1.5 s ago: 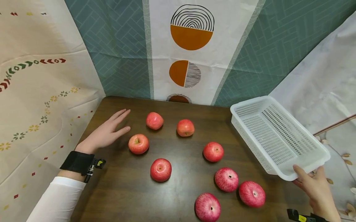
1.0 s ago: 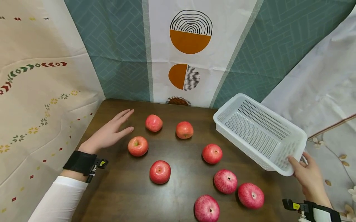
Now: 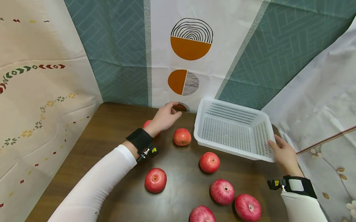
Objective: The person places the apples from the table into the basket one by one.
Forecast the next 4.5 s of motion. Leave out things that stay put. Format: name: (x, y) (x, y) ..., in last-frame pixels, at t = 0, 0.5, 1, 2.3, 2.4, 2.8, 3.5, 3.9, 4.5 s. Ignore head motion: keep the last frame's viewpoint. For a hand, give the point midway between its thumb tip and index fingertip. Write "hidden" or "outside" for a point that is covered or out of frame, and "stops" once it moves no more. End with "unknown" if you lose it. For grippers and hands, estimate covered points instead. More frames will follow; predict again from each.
left hand: (178, 108) (189, 110) (193, 115) stops
right hand: (271, 138) (267, 133) (267, 133) (256, 178) (252, 183) (245, 196) (237, 208) stops

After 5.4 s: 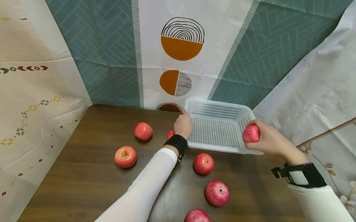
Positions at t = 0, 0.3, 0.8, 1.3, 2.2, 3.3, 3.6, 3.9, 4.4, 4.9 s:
streaked crimson apple: (252, 134) (244, 121) (240, 119) (238, 119) (233, 123) (232, 123) (233, 124) stops
right hand: (245, 137) (238, 124) (235, 122) (233, 122) (230, 126) (230, 125) (231, 123) (233, 122) (234, 132) (231, 160)

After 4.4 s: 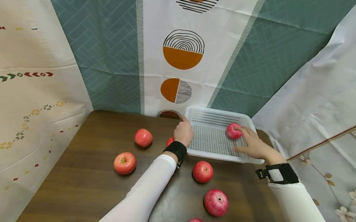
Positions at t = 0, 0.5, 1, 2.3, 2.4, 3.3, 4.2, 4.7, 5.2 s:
streaked crimson apple: (216, 202) (216, 202) (216, 202) (215, 202) (215, 202) (215, 203) (234, 173) (241, 145) (238, 141)
right hand: (233, 139) (230, 167) (216, 202) (208, 206) (208, 206) (208, 207) (226, 174) (235, 143) (233, 139)

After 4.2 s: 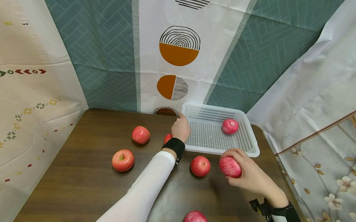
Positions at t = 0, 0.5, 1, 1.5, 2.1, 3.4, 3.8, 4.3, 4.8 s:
streaked crimson apple: (230, 166) (237, 140) (234, 136) (231, 142) (230, 143) (231, 144) stops
right hand: (223, 168) (231, 138) (229, 134) (225, 141) (223, 144) (225, 145) (227, 140) (249, 126) (247, 131)

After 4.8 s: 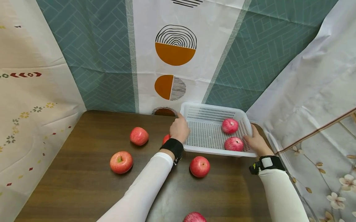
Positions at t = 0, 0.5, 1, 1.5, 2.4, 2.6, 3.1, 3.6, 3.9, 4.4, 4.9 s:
orange-red apple: (167, 139) (167, 139) (167, 139) (167, 139) (171, 140) (171, 139) (172, 138) (172, 136) (171, 136) (172, 133) (169, 125)
left hand: (181, 120) (180, 118) (181, 116) (174, 120) (176, 141) (175, 141) (176, 140) (171, 138) (171, 138) (174, 133) (169, 124)

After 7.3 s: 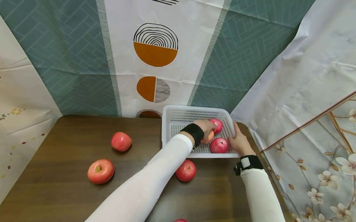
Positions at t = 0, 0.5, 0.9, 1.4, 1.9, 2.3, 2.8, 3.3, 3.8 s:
left hand: (209, 137) (209, 139) (209, 139) (210, 136) (214, 128) (214, 123) (207, 119) (172, 127) (115, 146)

